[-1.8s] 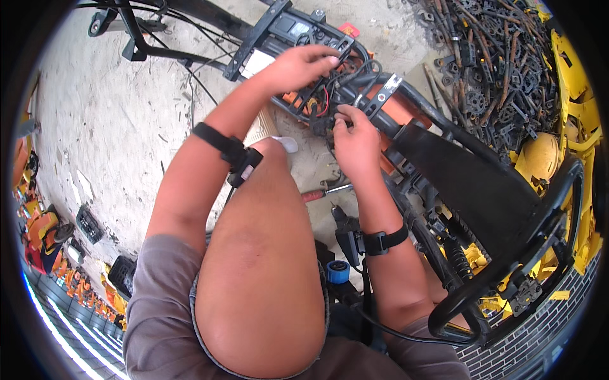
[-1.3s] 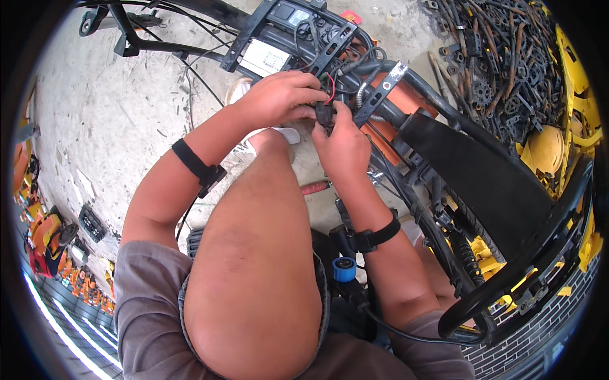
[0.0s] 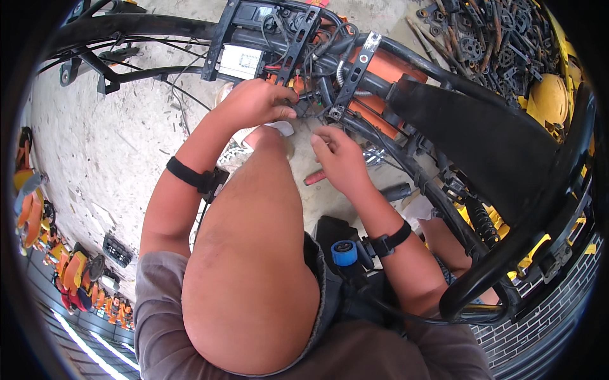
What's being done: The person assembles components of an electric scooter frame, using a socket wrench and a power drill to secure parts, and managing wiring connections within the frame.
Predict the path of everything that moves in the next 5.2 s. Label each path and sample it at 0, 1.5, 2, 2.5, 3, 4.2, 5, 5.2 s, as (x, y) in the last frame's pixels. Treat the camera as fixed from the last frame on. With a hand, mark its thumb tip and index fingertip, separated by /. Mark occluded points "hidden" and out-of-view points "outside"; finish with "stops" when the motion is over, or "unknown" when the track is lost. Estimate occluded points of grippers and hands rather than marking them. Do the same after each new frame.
black connector with red and green wires: (301, 107) (298, 97) (301, 102) (299, 102) (299, 100) (298, 96) (304, 88) (302, 84)
left hand: (289, 117)/(291, 100) (292, 102)/(294, 93) (297, 110)/(302, 90) (294, 113)/(299, 93) (294, 109)/(294, 88) (283, 93)/(292, 81) (295, 87)/(294, 81) (295, 79)/(294, 68)
right hand: (315, 142)/(314, 132) (303, 103)/(315, 93) (316, 101)/(320, 91) (313, 96)/(316, 94) (309, 90)/(308, 85) (295, 102)/(306, 88) (309, 99)/(314, 88) (308, 96)/(312, 86)

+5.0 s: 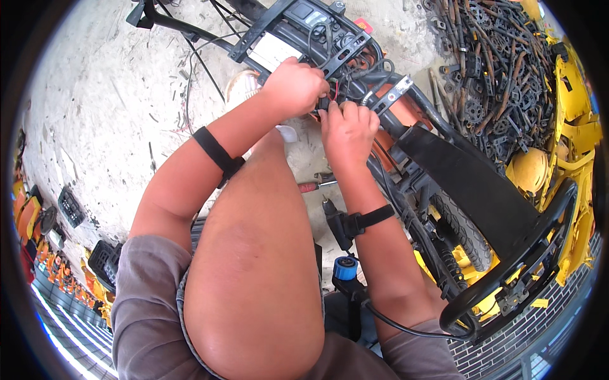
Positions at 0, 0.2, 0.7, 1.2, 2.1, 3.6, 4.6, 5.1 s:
black connector with red and green wires: (324, 103) (325, 99) (325, 93) (334, 106) (341, 107) (346, 110) stops
left hand: (315, 98)/(316, 93) (322, 92)/(324, 81) (317, 97)/(326, 91) (312, 110)/(306, 106) (317, 100)/(321, 93) (319, 110)/(326, 104) (310, 122)/(334, 120) (309, 123)/(334, 120)
right hand: (325, 114)/(334, 106) (326, 112)/(333, 103) (328, 109)/(331, 103) (341, 121)/(351, 105) (332, 131)/(334, 106) (367, 165)/(370, 161) (350, 167)/(369, 145) (354, 164)/(366, 143)

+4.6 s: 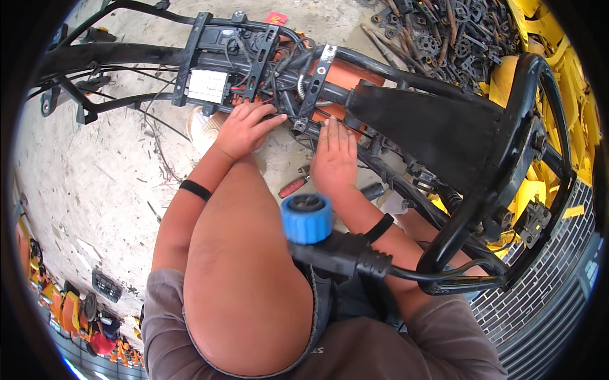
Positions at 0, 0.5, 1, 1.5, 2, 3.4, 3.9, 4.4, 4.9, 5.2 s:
left hand: (266, 127)/(284, 116) (266, 129)/(285, 116) (266, 128)/(284, 117) (265, 129)/(284, 117) (264, 129)/(284, 117) (265, 128)/(285, 118) (265, 129)/(280, 116) (280, 90)/(263, 86) (264, 66)/(263, 72) (255, 73)/(256, 78)
right hand: (321, 151)/(328, 123) (320, 147)/(323, 123) (321, 147)/(328, 125) (314, 138)/(325, 132) (309, 139)/(328, 118) (315, 146)/(328, 131) (303, 166)/(302, 160) (310, 144)/(302, 143) (316, 142)/(308, 144) (315, 142)/(306, 144)

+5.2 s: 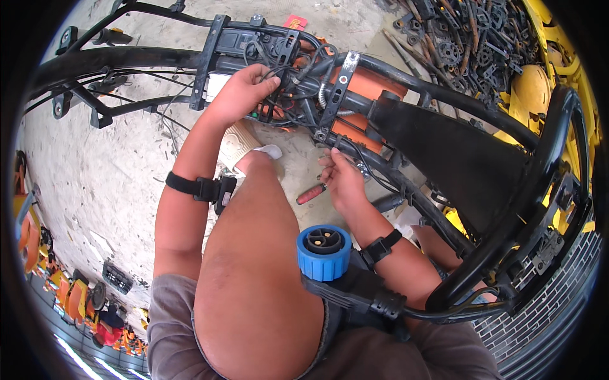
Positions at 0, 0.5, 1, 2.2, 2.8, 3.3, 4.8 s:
left hand: (275, 79)/(276, 84) (280, 97)/(266, 102) (292, 98)/(286, 101) (290, 88)/(292, 68) (280, 91)/(295, 70) (274, 62)/(261, 59) (283, 101)/(273, 97)

